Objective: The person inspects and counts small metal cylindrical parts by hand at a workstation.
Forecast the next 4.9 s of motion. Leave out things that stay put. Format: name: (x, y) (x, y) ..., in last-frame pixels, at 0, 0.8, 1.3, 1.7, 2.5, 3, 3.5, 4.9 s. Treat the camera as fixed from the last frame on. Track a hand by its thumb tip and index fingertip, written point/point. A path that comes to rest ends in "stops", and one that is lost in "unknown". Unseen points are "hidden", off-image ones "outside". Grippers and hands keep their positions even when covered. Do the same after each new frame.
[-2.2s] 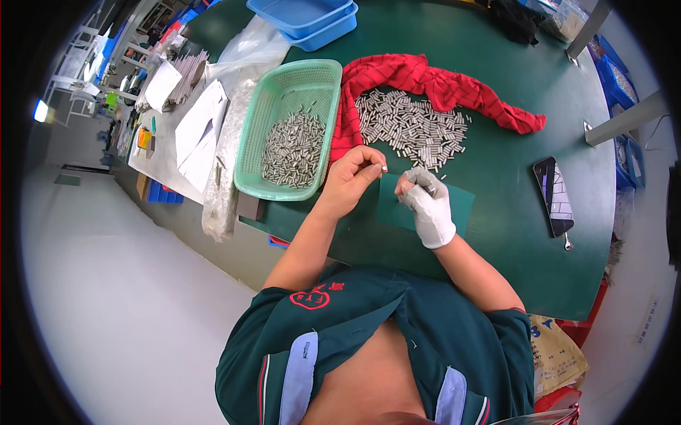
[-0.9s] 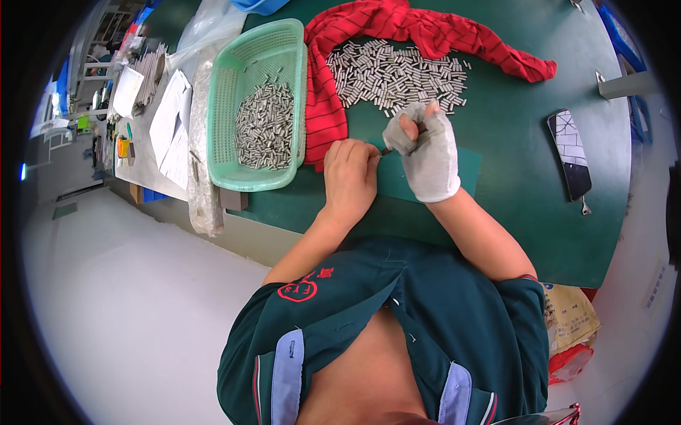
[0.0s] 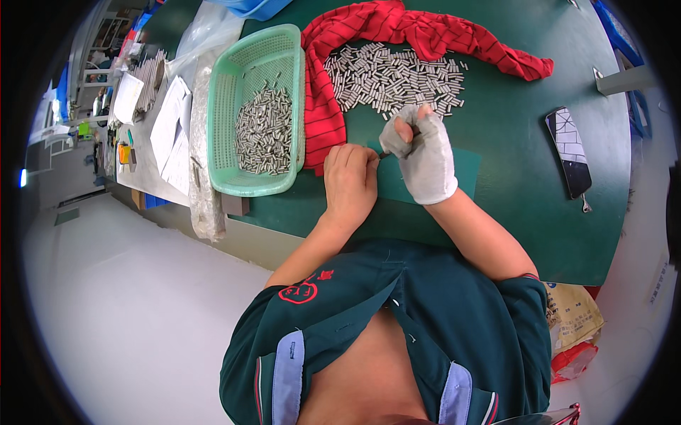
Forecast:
thin metal scraper tool: (403, 145) (403, 144) (404, 143) (402, 153) (392, 150) (389, 154) (392, 152) (402, 144)
small metal cylinder: hidden hidden (379, 158) (380, 160) (353, 149) (356, 155) (359, 154) (380, 163)
right hand: (417, 106)/(411, 135) (415, 107)/(411, 133) (419, 104)/(411, 135) (410, 119)/(401, 149) (367, 156)/(366, 155) (359, 161)/(358, 157) (366, 160)/(361, 157) (418, 99)/(410, 130)

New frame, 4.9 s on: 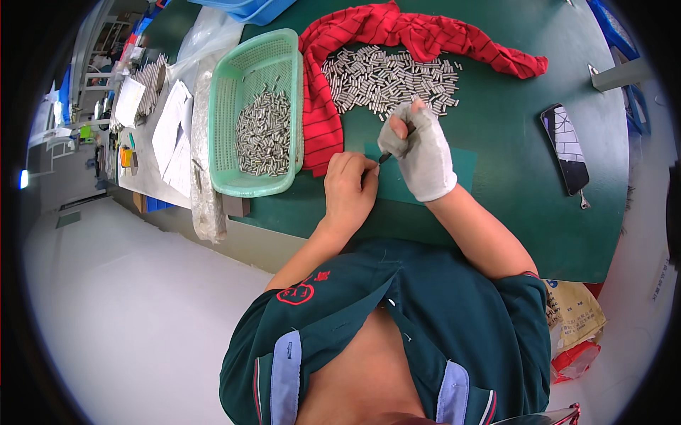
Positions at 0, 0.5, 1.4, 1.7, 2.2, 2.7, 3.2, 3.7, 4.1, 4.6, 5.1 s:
thin metal scraper tool: (398, 145) (397, 151) (394, 148) (384, 157) (386, 155) (386, 151) (382, 174) (419, 171) (443, 169) stops
brown sanding sponge: (236, 205) (236, 205) (236, 205) (236, 205) (236, 205) (236, 205) (236, 205) (236, 205) (236, 205) (236, 205) (251, 196)
small metal cylinder: (378, 164) (377, 166) (354, 156) (351, 162) (354, 160) (348, 162) (357, 163) (363, 182) (335, 188) (333, 182) hidden
left hand: (371, 169)/(370, 168) (371, 171)/(370, 170) (351, 158)/(350, 156) (344, 161)/(342, 158) (348, 161)/(345, 159) (343, 164)/(342, 160) (352, 165)/(352, 159) (356, 183)/(352, 165) (327, 196)/(323, 178) (260, 197)/(234, 195) (270, 196)/(245, 188)
right hand: (413, 99)/(406, 130) (412, 110)/(402, 145) (377, 136)/(379, 151) (355, 165)/(355, 163) (358, 164)/(357, 162) (362, 160)/(358, 158) (355, 187)/(367, 176) (393, 196)/(399, 178) (337, 192)/(339, 184) (329, 186)/(329, 183) (332, 200)/(332, 194)

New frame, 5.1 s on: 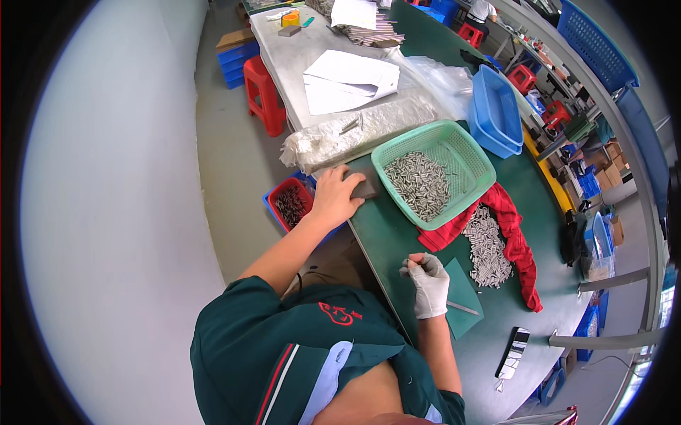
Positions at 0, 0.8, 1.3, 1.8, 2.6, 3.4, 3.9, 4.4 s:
brown sanding sponge: (359, 186) (396, 267) stops
left hand: (360, 202)/(361, 177) (390, 286)/(404, 251) (389, 280)/(402, 247) stops
right hand: (411, 260)/(412, 256) (403, 271)/(400, 262) (403, 270)/(400, 263) (401, 275)/(400, 269) (405, 275)/(402, 271) (455, 265)/(455, 260) (461, 269)/(455, 267) (461, 270)/(453, 272)

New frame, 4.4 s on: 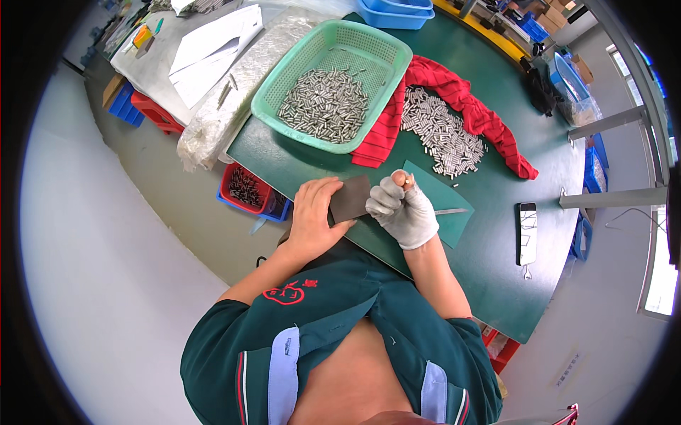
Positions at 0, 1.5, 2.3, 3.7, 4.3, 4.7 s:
brown sanding sponge: (348, 199) (351, 199) (355, 202) (356, 183) stops
left hand: (347, 220)/(340, 183) (350, 220)/(341, 181) (355, 223)/(345, 184) (335, 204)/(327, 165) (306, 182)/(305, 177) (346, 196)/(346, 164)
right hand: (414, 178)/(405, 185) (358, 202)/(369, 206) (368, 199)/(377, 200) (370, 191)/(376, 187) (366, 192)/(371, 188) (378, 189)/(385, 185)

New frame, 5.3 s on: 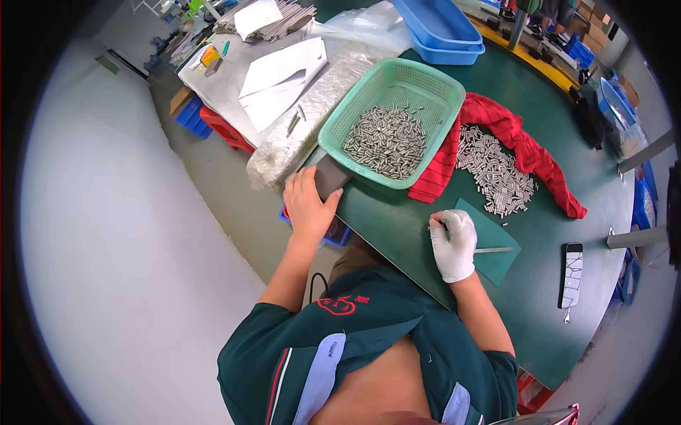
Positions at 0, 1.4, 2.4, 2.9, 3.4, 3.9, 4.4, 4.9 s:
thin metal scraper tool: (490, 251) (476, 251) (526, 240) (519, 242) (522, 246) (521, 245) (518, 247) (517, 240)
brown sanding sponge: (330, 176) (319, 166) stops
small metal cylinder: hidden hidden hidden hidden hidden hidden (481, 216) (468, 235)
left hand: (339, 192)/(317, 167) (434, 233)/(444, 222) (450, 228)/(458, 218) (469, 196)/(473, 184) (475, 180)/(477, 176) (475, 185)/(475, 182) (479, 217)/(478, 215) (461, 233)/(464, 231)
right hand: (433, 222)/(438, 220) (488, 260)/(489, 256) (523, 233)/(517, 230) (552, 229)/(529, 242) (540, 233)/(515, 247) (538, 230)/(516, 244) (535, 231)/(514, 246) (551, 224)/(526, 240)

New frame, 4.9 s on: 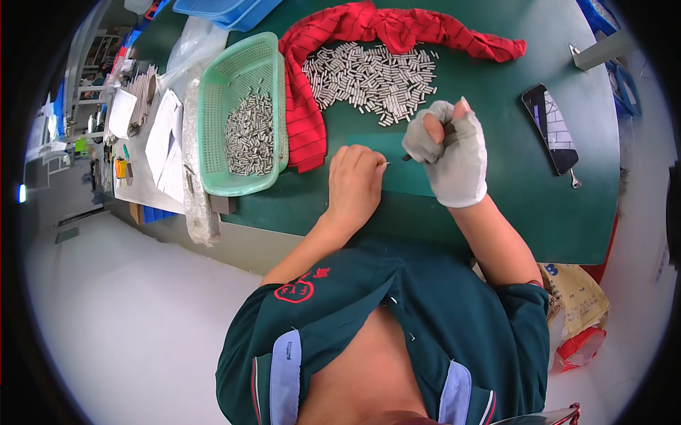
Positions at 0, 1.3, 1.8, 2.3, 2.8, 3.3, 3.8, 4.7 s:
thin metal scraper tool: (428, 147) (412, 144) (409, 146) (409, 147) (412, 150) (404, 149) (388, 161) (397, 151)
small metal cylinder: (386, 163) (387, 166) (386, 166) (387, 166) (388, 167) (371, 159) (356, 162) (352, 159)
left hand: (380, 165)/(379, 163) (380, 169)/(381, 166) (379, 170)/(380, 167) (380, 170)/(379, 168) (381, 172)/(381, 171) (367, 163)/(363, 161) (352, 160)/(348, 159) (344, 157)/(339, 155)
right hand: (462, 98)/(442, 136) (454, 97)/(435, 132) (445, 101)/(430, 134) (439, 102)/(426, 133) (435, 117)/(423, 145) (408, 121)/(404, 143) (365, 165)/(363, 165) (376, 145)/(375, 147)

